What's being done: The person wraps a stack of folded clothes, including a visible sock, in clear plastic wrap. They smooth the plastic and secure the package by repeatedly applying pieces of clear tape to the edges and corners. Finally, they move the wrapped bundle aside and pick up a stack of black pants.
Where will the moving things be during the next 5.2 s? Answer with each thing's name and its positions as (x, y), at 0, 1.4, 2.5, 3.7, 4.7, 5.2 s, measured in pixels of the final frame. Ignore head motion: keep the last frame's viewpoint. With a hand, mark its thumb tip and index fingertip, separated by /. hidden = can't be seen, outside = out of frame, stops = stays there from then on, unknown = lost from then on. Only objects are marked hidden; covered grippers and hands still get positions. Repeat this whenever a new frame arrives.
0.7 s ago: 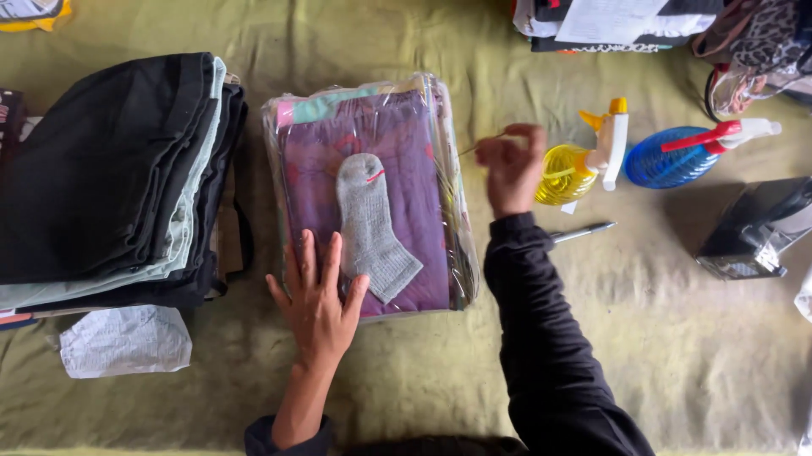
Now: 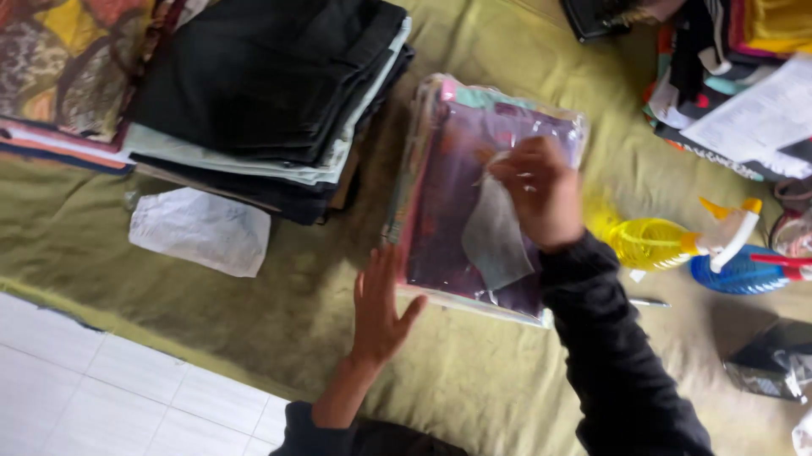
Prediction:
plastic-wrapped bundle of clothes with gray sock: (488, 203) (493, 174) (518, 85) stops
stack of folded black pants: (273, 101) (273, 101) (273, 101) (291, 89) (435, 278) (512, 345)
left hand: (425, 296)/(394, 248) (430, 252)/(412, 189) (269, 226)/(264, 204) outside/(186, 49) (333, 257)/(345, 271) (422, 279)/(417, 285)
right hand: (505, 171)/(517, 161) (565, 286)/(559, 296) (644, 318)/(655, 312) (437, 192)/(438, 194) (543, 334)/(540, 322) (615, 349)/(607, 335)

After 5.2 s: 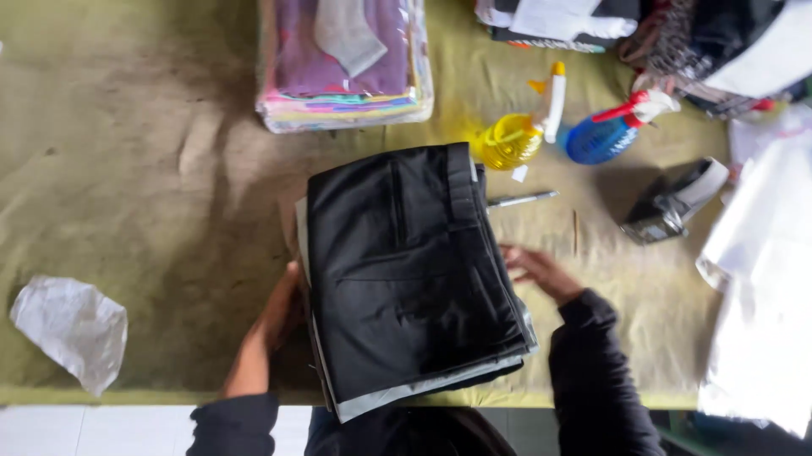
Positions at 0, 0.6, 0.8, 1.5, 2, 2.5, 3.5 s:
stack of folded black pants: (409, 276) (407, 277) (410, 274) (394, 299) (390, 302) (401, 297) (396, 309)
yellow spray bottle: (520, 132) (517, 140) (535, 151) outside (457, 455) outside outside
left hand: (292, 244)/(310, 254) (328, 197)/(306, 189) (340, 179)/(317, 190) (268, 212)/(272, 195) (313, 347)/(364, 345) (336, 375)/(383, 368) (320, 380)/(379, 392)
right hand: (513, 248)/(509, 239) (511, 120)/(542, 77) (546, 128)/(565, 98) outside/(511, 396) (445, 409)/(449, 393) (446, 444)/(461, 411) (457, 438)/(472, 400)

